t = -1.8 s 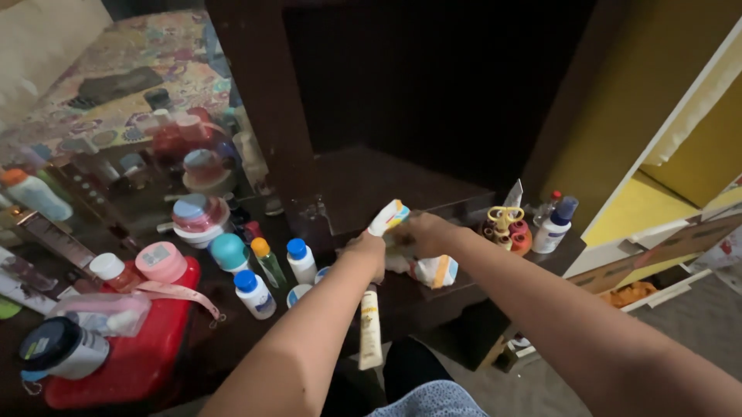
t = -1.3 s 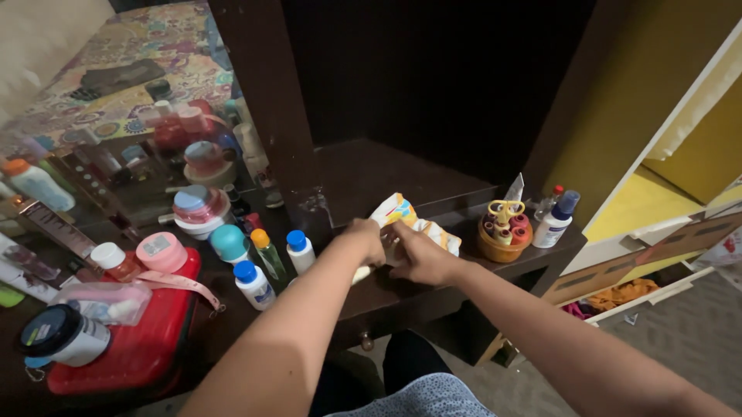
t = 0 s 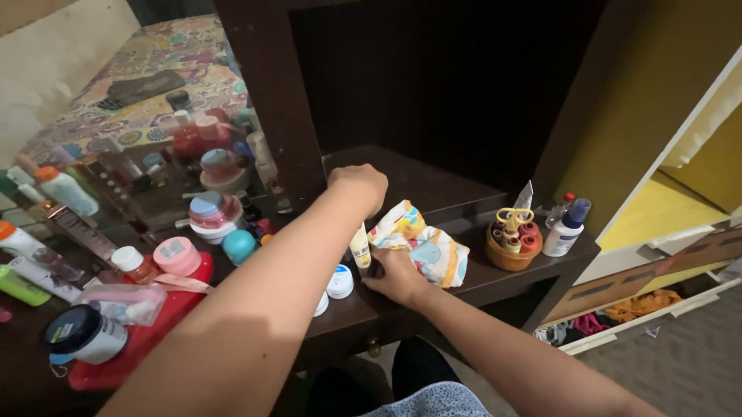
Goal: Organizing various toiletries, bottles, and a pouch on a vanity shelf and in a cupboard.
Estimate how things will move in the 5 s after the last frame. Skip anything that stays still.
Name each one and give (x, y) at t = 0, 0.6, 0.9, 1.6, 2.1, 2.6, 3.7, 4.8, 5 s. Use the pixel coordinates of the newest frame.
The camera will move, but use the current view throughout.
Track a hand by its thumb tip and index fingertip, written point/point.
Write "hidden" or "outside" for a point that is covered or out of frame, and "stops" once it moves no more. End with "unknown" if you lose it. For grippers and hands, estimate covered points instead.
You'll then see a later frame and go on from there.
left hand: (360, 205)/(364, 202) (357, 205)/(363, 200) (366, 202)/(366, 200) (400, 186)/(405, 175) (426, 181)/(423, 172) (441, 173)/(444, 159) (493, 174)/(508, 172) (549, 199)/(573, 184) (554, 205)/(573, 183)
right hand: (366, 282)/(371, 264) (371, 274)/(373, 245) (385, 259)/(380, 237) (442, 194)/(423, 176) (451, 175)/(436, 161) (508, 157)/(480, 144) (570, 167)/(573, 150) (573, 215)/(576, 207) (578, 201)/(580, 191)

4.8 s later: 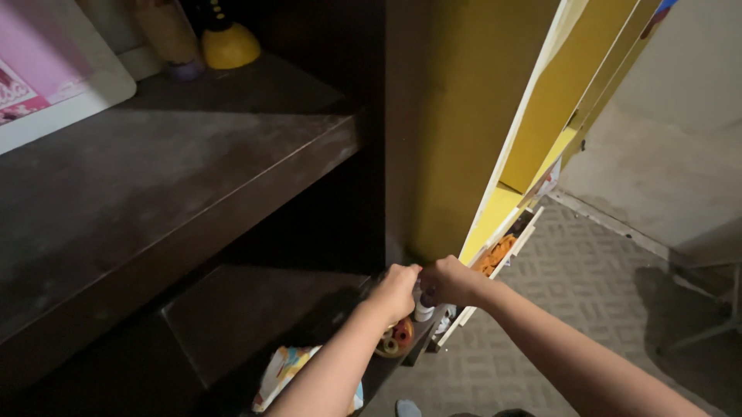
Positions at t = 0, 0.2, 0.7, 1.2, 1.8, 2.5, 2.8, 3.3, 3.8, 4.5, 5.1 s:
white bottle with navy cap: (424, 306) (426, 306) (424, 280) (388, 272) (333, 282) (319, 270) (317, 263) (317, 252) (319, 245) (313, 236) (315, 232)
left hand: (405, 292)/(419, 270) (411, 299)/(418, 268) (430, 276)/(418, 263) (386, 259)/(388, 233) (336, 269)/(327, 239) (311, 262)/(301, 243) (302, 256)/(301, 242) (318, 236)/(302, 222) (321, 229)/(307, 225) (309, 224)/(301, 216) (316, 216)/(303, 205)
right hand: (428, 298)/(427, 287) (428, 293)/(426, 280) (429, 262)/(419, 251) (388, 246)/(395, 235) (316, 256)/(320, 239) (318, 255)/(305, 243) (322, 259)/(316, 246) (348, 274)/(323, 251) (343, 276)/(329, 256) (342, 273)/(335, 263) (350, 264)/(327, 237)

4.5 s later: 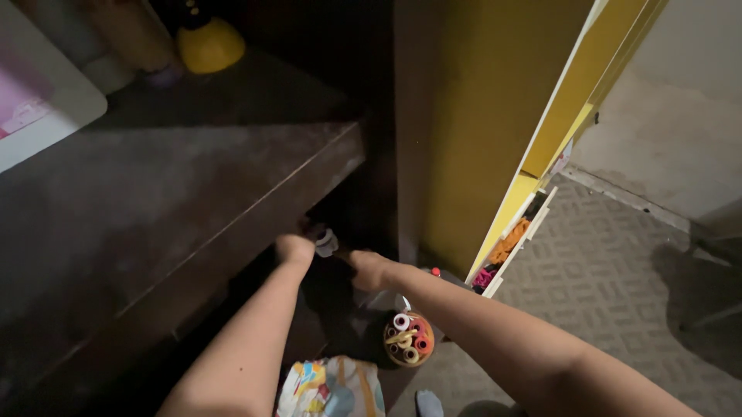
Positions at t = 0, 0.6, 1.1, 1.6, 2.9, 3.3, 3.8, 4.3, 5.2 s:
small white tube: (403, 302) (403, 302) (403, 302) (403, 302) (383, 297) (349, 286) (326, 272) (320, 259) (340, 245)
left hand: (318, 227)/(309, 218) (324, 218)/(310, 207) (322, 245)/(312, 235) (358, 286)/(347, 273) (372, 285)/(376, 280) (332, 278)/(342, 269) (317, 263)/(318, 255) (306, 251)/(310, 241) (327, 233)/(331, 223)
right hand: (357, 280)/(348, 269) (364, 271)/(338, 242) (374, 285)/(349, 262) (393, 286)/(374, 280) (395, 297)/(392, 287) (363, 297)/(351, 273) (341, 289)/(330, 268) (354, 291)/(341, 269) (364, 286)/(345, 261)

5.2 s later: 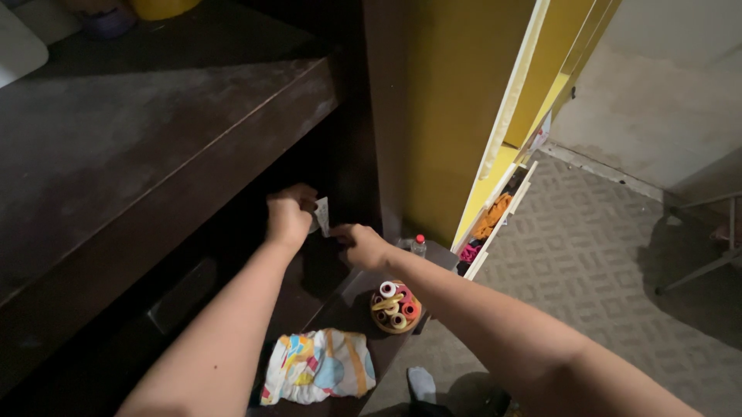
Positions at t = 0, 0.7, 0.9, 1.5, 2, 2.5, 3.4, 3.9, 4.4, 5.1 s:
orange sewing kit with scissors and thread: (394, 308) (394, 308) (394, 308) (394, 304) (387, 298) (340, 289) (284, 284) (276, 275) (260, 269) (233, 271)
left hand: (308, 203)/(312, 193) (305, 216)/(297, 204) (322, 251)/(317, 238) (370, 309)/(371, 297) (364, 300)/(363, 290) (319, 290)/(318, 282) (273, 291)/(272, 289) (268, 283)/(268, 283) (251, 279)/(257, 280) (231, 281)/(231, 284)
right hand: (349, 253)/(329, 229) (377, 259)/(358, 248) (395, 270)/(375, 264) (404, 282)/(398, 278) (404, 280)/(395, 273) (356, 279)/(357, 263) (308, 281)/(305, 267) (308, 282)/(296, 267) (295, 285)/(280, 262) (274, 295)/(257, 266)

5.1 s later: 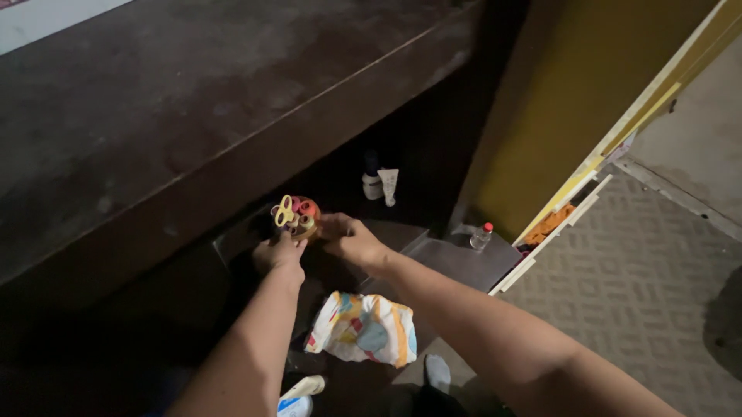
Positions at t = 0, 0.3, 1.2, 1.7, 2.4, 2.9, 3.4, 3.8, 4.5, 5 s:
orange sewing kit with scissors and thread: (296, 218) (276, 222) (244, 234) (231, 234) (230, 235) (239, 239) stops
left hand: (288, 229)/(287, 231) (276, 233)/(275, 238) (243, 244)/(252, 249) (237, 244)/(243, 247) (247, 248)/(252, 247) (306, 241)/(301, 237) (391, 246)/(388, 237) (433, 242)/(436, 230) (471, 235)/(472, 218) (454, 246)/(452, 220)
right hand: (330, 249)/(318, 219) (310, 250)/(298, 220) (280, 255)/(270, 222) (280, 255)/(263, 221) (298, 250)/(280, 224) (367, 243)/(342, 227) (413, 238)/(404, 224) (477, 212)/(457, 199) (486, 230)/(476, 219) (480, 232)/(466, 225)

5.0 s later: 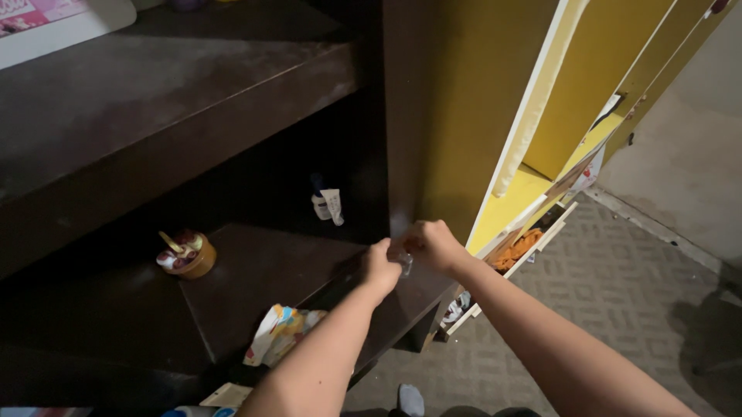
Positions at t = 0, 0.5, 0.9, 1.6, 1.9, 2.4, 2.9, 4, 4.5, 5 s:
cream-yellow tube: (231, 396) (231, 396) hidden hidden hidden hidden hidden (229, 411) outside outside
small clear bottle with red cap: (406, 261) (363, 253) (339, 243) (346, 225) (352, 218) (356, 213) stops
left hand: (393, 263)/(392, 239) (357, 264)/(358, 247) (342, 252)/(336, 236) (346, 239)/(340, 234) (346, 235)/(346, 223) (334, 247)/(338, 228) (318, 271)/(328, 259) (260, 375)/(250, 352) (250, 387)/(239, 378) (239, 404)/(238, 393)
right hand: (410, 248)/(398, 242) (378, 250)/(363, 235) (365, 264)/(352, 232) (365, 264)/(354, 227) (367, 256)/(353, 221) (364, 254)/(357, 223) (358, 276)/(342, 241) (258, 382)/(242, 352) outside/(235, 412) (273, 414)/(258, 408)

